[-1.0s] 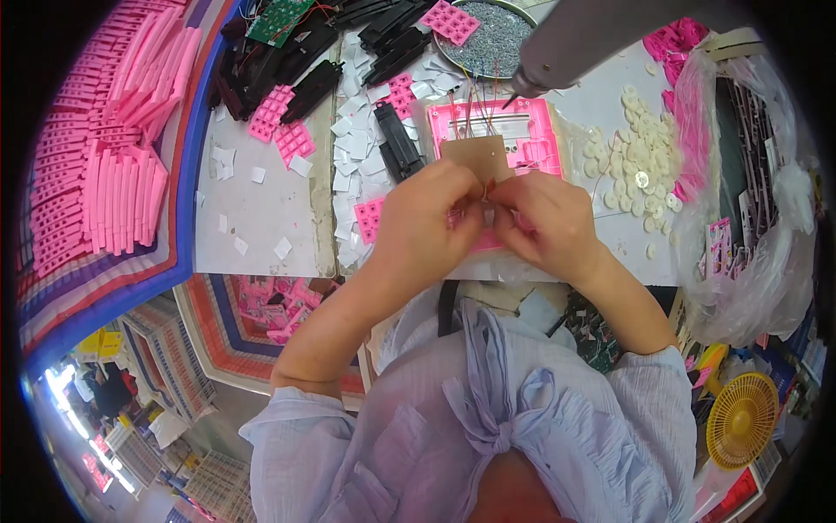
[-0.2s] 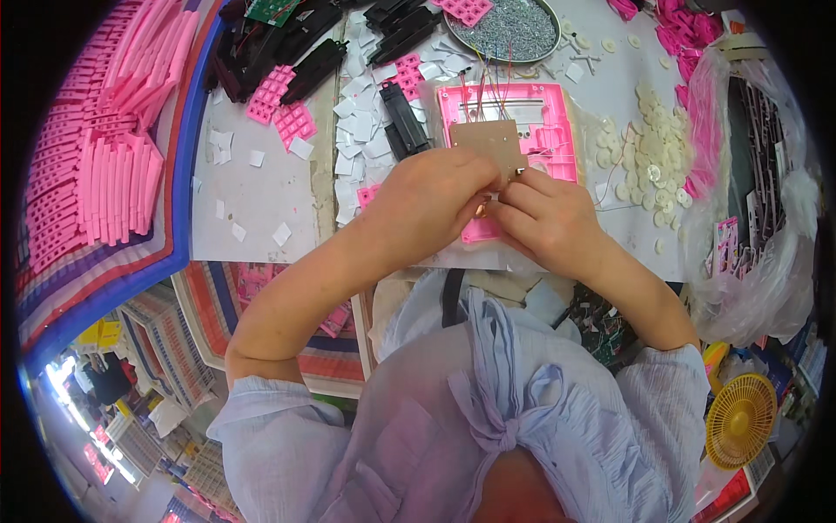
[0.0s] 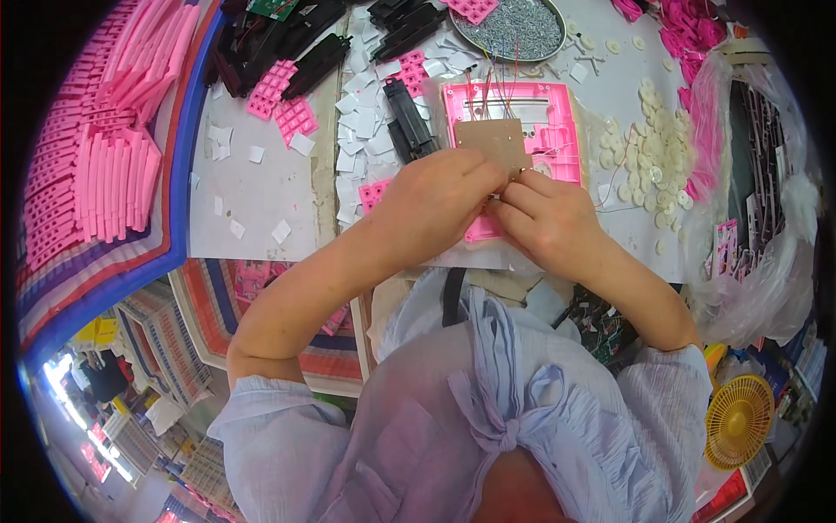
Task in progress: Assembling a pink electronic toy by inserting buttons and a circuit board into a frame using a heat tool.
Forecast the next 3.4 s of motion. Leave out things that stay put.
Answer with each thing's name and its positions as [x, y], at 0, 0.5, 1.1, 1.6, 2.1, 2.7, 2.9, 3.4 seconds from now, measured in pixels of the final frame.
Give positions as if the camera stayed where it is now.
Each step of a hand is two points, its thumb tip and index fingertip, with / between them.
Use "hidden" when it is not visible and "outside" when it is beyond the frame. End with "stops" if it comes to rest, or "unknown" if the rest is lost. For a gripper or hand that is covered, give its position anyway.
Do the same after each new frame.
thin red wire: hidden [451, 204] [472, 188] [531, 200] [532, 215] [534, 218] [535, 219] [555, 196]
left hand: [484, 197]/[492, 184] [442, 158]/[440, 116] [456, 181]/[472, 164] [520, 216]/[524, 206] [518, 243]/[525, 230] [505, 245]/[545, 229] [504, 247]/[553, 231] [505, 249]/[554, 229]
right hand: [508, 222]/[499, 209] [522, 237]/[501, 210] [523, 245]/[493, 210] [556, 228]/[549, 188] [578, 243]/[580, 236] [567, 234]/[566, 220] [570, 243]/[563, 220] [515, 104]/[534, 104]

